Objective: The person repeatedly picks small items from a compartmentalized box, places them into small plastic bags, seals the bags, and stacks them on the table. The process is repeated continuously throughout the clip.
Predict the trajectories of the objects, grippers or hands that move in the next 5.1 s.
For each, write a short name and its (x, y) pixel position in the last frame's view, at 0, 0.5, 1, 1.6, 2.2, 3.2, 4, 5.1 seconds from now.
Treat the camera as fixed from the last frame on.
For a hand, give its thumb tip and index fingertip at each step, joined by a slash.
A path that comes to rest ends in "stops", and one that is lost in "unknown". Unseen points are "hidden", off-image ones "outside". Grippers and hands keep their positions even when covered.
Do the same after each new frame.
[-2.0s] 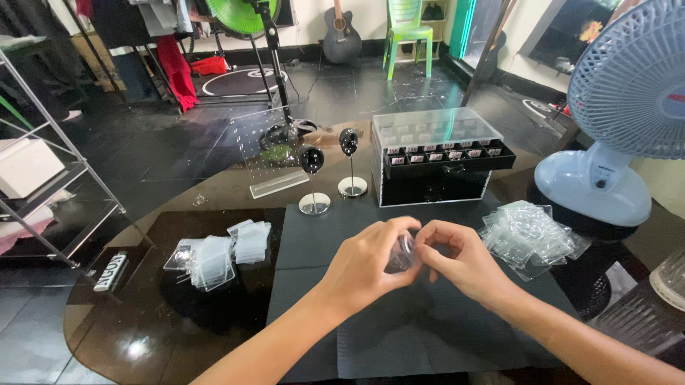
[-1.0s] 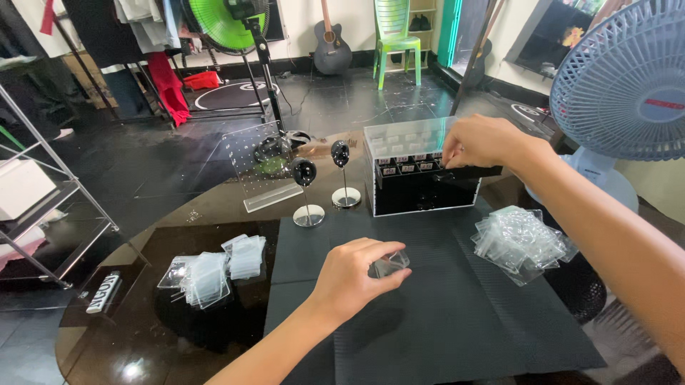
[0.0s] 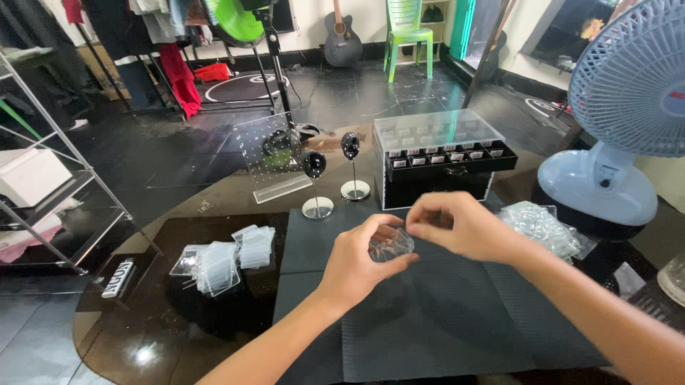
small clear zip bag: (391, 245) (392, 248) (419, 254) (414, 259) (410, 261) (403, 259) (406, 259) (409, 264)
left hand: (415, 258)/(401, 222) (420, 256)/(398, 228) (405, 243)/(401, 237) (401, 244)/(403, 244) (404, 244)/(403, 241) (400, 240)/(400, 241) (398, 240)/(402, 239) (401, 246)/(402, 242)
right hand: (412, 231)/(408, 231) (408, 233)/(398, 228) (413, 238)/(408, 236) (409, 243)/(406, 244) (406, 244)/(405, 246) (410, 239)/(405, 242) (411, 235)/(407, 240) (410, 244)/(407, 247)

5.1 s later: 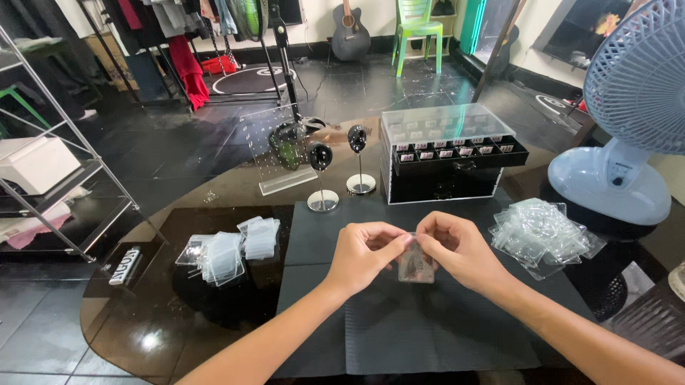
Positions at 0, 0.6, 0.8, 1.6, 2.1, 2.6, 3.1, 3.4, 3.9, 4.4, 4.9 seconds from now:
small clear zip bag: (416, 260) (424, 255) (452, 242) hidden hidden hidden hidden hidden hidden hidden hidden
small clear zip bag: hidden hidden hidden hidden hidden (251, 217) (352, 215) (406, 259) (406, 267) (407, 269) (411, 275)
left hand: (409, 242)/(409, 237) (408, 235)/(412, 236) (390, 222)/(396, 231) (253, 226)/(263, 222) (266, 229)/(264, 212) (238, 220)/(251, 211) (358, 197)/(354, 185) (417, 241)/(414, 231) (411, 245)/(407, 241) (417, 254)/(405, 248) (422, 258)/(405, 253)
right hand: (418, 240)/(415, 243) (424, 233)/(417, 234) (449, 224)/(443, 223) (539, 205)/(538, 186) (477, 216)/(475, 210) (459, 227)/(458, 224) (445, 230)/(434, 223) (425, 237)/(413, 243) (420, 244)/(416, 255) (418, 252)/(414, 258) (417, 256)/(420, 262)

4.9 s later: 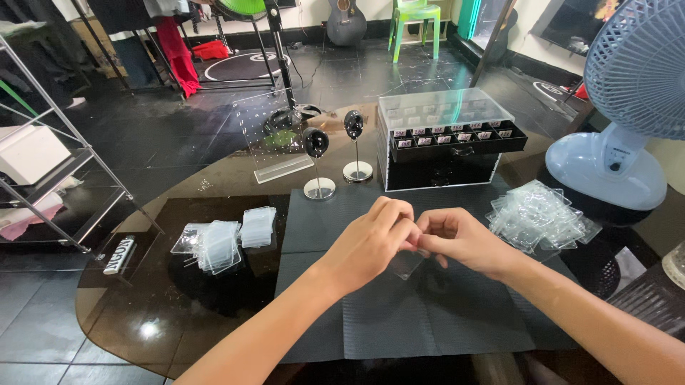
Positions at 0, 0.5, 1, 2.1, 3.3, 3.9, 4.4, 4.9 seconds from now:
small clear zip bag: (407, 261) (402, 271) (411, 259) (401, 235) (393, 235) (388, 224) (399, 233) (407, 238)
left hand: (418, 244)/(401, 239) (421, 258)/(403, 246) (430, 252)/(415, 239) (413, 233)/(408, 230) (404, 231)/(397, 231) (402, 224)/(396, 218) (413, 231)/(405, 221) (419, 235)/(407, 224)
right hand: (413, 242)/(416, 248) (415, 264)/(414, 270) (421, 246)/(422, 254) (478, 124)/(477, 128) (466, 138)/(467, 141) (466, 131)/(474, 139) (427, 214)/(420, 213) (429, 220)/(420, 220)

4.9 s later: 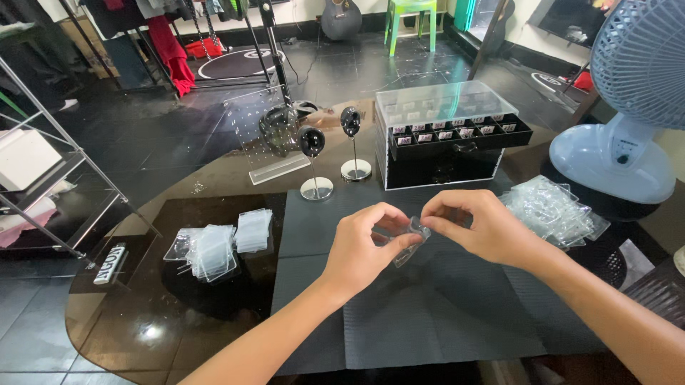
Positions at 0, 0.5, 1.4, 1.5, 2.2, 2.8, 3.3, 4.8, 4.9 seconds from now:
left hand: (421, 238)/(408, 227) (423, 241)/(411, 224) (411, 218)/(407, 206) (409, 217)/(406, 210) (411, 223)/(410, 222) (406, 222)/(405, 220) (407, 225)/(407, 222) (404, 227)/(407, 236) (402, 228)/(405, 238)
right hand: (431, 221)/(421, 221) (428, 221)/(419, 222) (423, 216)/(417, 209) (424, 214)/(417, 209) (415, 224)/(414, 223) (421, 221)/(418, 223) (415, 224)/(412, 226) stops

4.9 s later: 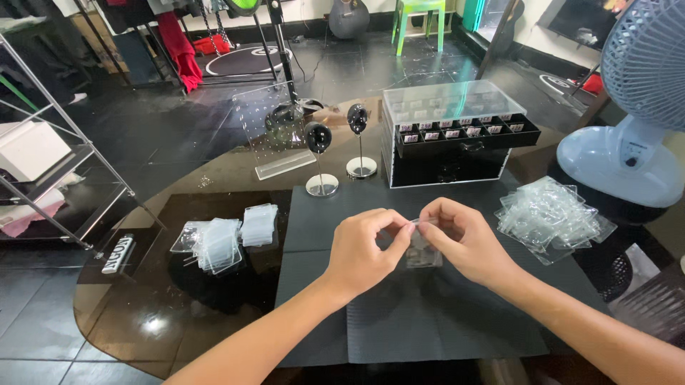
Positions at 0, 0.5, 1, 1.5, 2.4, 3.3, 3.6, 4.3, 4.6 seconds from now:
small clear zip bag: (423, 245) (422, 237) (417, 244) (421, 243) (486, 202) hidden hidden hidden hidden
small clear zip bag: hidden hidden hidden hidden hidden hidden hidden (370, 232) (406, 260)
left hand: (409, 226)/(411, 235) (411, 227)/(410, 232) (409, 224)/(412, 236) (412, 222)/(415, 224) (402, 216)/(405, 225) (259, 188)/(265, 199) (259, 215)/(262, 209) (387, 215)/(386, 202) (429, 245)/(419, 231)
right hand: (422, 226)/(419, 228) (423, 221)/(419, 224) (424, 223)/(420, 228) (424, 223)/(421, 229) (493, 180)/(489, 187) (476, 209)/(479, 212) (469, 215)/(472, 222) (438, 224)/(428, 229) (430, 228)/(420, 246)

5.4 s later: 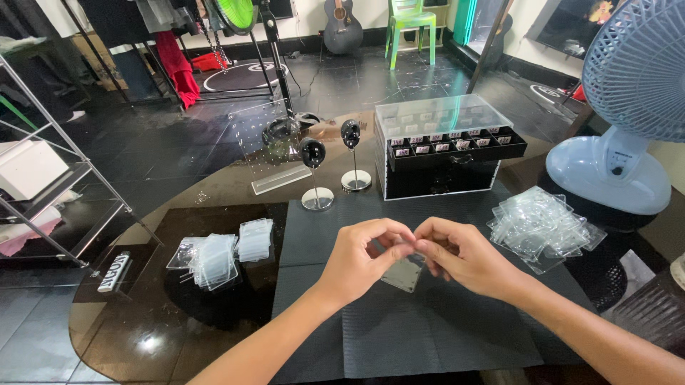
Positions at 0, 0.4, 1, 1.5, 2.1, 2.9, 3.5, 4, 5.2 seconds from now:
small clear zip bag: (404, 268) (409, 270) (405, 266) (413, 252) (409, 260) (404, 280) (402, 257) (402, 242) (393, 241)
left hand: (414, 247)/(415, 240) (412, 248)/(413, 242) (411, 247)/(404, 227) (412, 252)/(409, 238) (408, 242)/(405, 244) (419, 261)/(414, 254) (420, 275)/(416, 242) (407, 248)/(406, 239) (399, 244)/(398, 241)
right hand: (421, 244)/(413, 251) (420, 242)/(414, 259) (412, 250)/(412, 243) (421, 238)/(419, 249) (417, 250)/(414, 258) (415, 273)/(412, 274) (417, 257)/(419, 259) (456, 198)/(448, 192) (471, 143)/(464, 150)

